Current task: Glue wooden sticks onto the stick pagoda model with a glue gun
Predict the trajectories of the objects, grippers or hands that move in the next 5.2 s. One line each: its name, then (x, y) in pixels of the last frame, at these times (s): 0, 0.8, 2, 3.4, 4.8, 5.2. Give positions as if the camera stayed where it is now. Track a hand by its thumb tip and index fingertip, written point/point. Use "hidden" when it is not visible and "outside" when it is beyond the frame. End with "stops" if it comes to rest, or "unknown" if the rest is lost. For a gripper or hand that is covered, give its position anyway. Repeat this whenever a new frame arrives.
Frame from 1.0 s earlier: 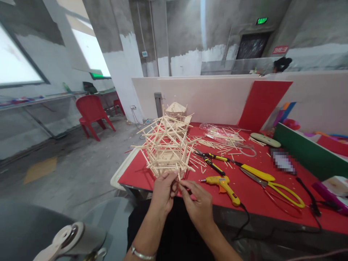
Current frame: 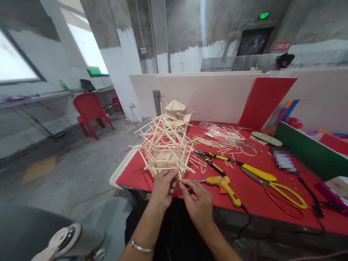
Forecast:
short wooden stick: (180, 176) (181, 174) (180, 171) (183, 198) (211, 165) (217, 152)
black and yellow wire stripper pliers: (209, 158) (209, 158) (209, 158) (209, 158) (212, 156) (240, 161)
right hand: (184, 187)/(181, 182) (183, 175)/(179, 179) (181, 172)/(178, 179) (187, 203)/(189, 212) (216, 164)/(218, 156) (246, 174)/(238, 160)

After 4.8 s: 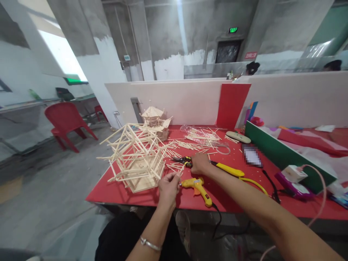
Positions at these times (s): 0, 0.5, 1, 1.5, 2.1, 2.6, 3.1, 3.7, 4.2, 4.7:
short wooden stick: (182, 170) (187, 157) (189, 160) (191, 160) (194, 161) (196, 163) (188, 162) (184, 170) (181, 181) (160, 196)
black and yellow wire stripper pliers: (186, 161) (207, 165) (201, 166) (201, 167) (202, 168) (205, 170) (204, 172) (204, 166) (196, 167) (198, 169)
left hand: (181, 172)/(180, 175) (189, 159)/(187, 161) (190, 163)/(190, 165) (190, 164)/(191, 167) (192, 167)/(195, 170) (196, 169)/(195, 172) (189, 165)/(189, 168) (186, 171)/(187, 175) (183, 184)/(182, 182) (159, 195)/(160, 192)
right hand: (192, 168)/(194, 160) (216, 175)/(210, 162) (210, 179)/(202, 163) (210, 179)/(203, 164) (211, 180)/(203, 163) (213, 181)/(206, 167) (214, 186)/(208, 180) (213, 175)/(210, 171) (202, 171)/(202, 162) (202, 196)/(202, 186)

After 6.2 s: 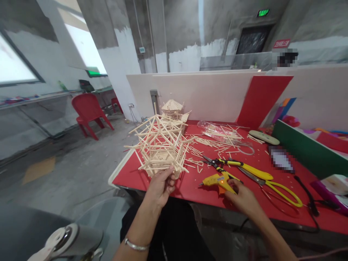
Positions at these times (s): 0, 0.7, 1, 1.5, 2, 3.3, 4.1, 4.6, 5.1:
short wooden stick: (173, 167) (175, 167) (175, 166) (175, 166) (175, 166) (208, 170) (221, 175) (226, 197) (231, 186)
yellow glue gun: (220, 181) (220, 164) (216, 159) (208, 154) (209, 154) (214, 175) stops
black and yellow wire stripper pliers: (218, 165) hidden hidden hidden hidden (219, 160) (256, 183) (237, 206) (229, 175)
left hand: (175, 167)/(173, 174) (176, 166)/(173, 172) (176, 166)/(173, 172) (176, 166)/(174, 173) (175, 166)/(174, 174) (212, 172)/(208, 172) (223, 177)/(218, 176) (230, 199)/(227, 205) (236, 191)/(229, 190)
right hand: (227, 191)/(227, 185) (223, 176)/(221, 176) (220, 171)/(217, 170) (212, 165)/(213, 168) (212, 165)/(213, 168) (229, 172)/(225, 153) (256, 201)/(240, 181) (258, 236)/(242, 192) unknown

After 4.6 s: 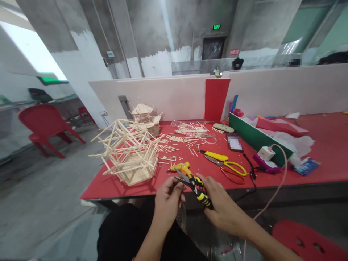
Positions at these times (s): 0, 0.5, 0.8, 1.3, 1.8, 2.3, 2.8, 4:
short wooden stick: (182, 182) (186, 172) (186, 170) (184, 169) (177, 176) (184, 195) (191, 213) hidden
black and yellow wire stripper pliers: (198, 188) (194, 165) (193, 156) stops
scissors with yellow and red handles: (225, 165) (225, 165) (225, 165) (223, 164) (230, 163) (207, 211) (212, 226) (229, 246)
left hand: (184, 182)/(184, 188) (187, 175)/(186, 176) (187, 170)/(187, 173) (184, 170)/(184, 171) (177, 178)/(179, 179) (184, 198)/(187, 200) (192, 217)/(200, 223) (214, 228)/(212, 243)

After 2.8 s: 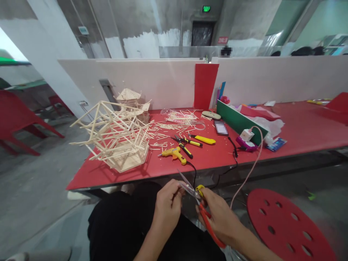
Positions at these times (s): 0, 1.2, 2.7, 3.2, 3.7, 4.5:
short wooden stick: (181, 187) hidden (132, 169) (136, 166) (135, 167) (135, 160)
scissors with yellow and red handles: (200, 198) (215, 212) (199, 149) (203, 153) (202, 148) hidden
left hand: (183, 190)/(189, 194) (202, 198)/(200, 209) (130, 167)/(131, 168) (132, 166)/(136, 163) (136, 165)/(131, 163) (136, 159)/(135, 160)
right hand: (200, 209)/(201, 203) (218, 228)/(216, 221) (199, 155)/(202, 150) (203, 159)/(206, 153) (204, 154)/(204, 148) unknown

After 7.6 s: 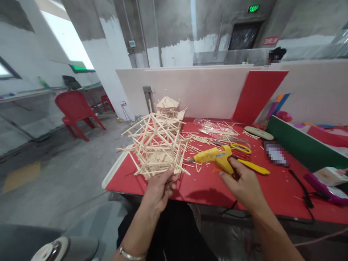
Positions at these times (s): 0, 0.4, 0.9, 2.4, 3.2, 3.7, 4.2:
yellow glue gun: (217, 156) (198, 154) (191, 156) (189, 158) (195, 165) stops
right hand: (221, 171)/(221, 166) (201, 166)/(207, 157) (194, 167)/(202, 157) (200, 166)/(199, 156) (207, 173)/(206, 165) (208, 173)/(208, 167) (206, 174)/(209, 167)

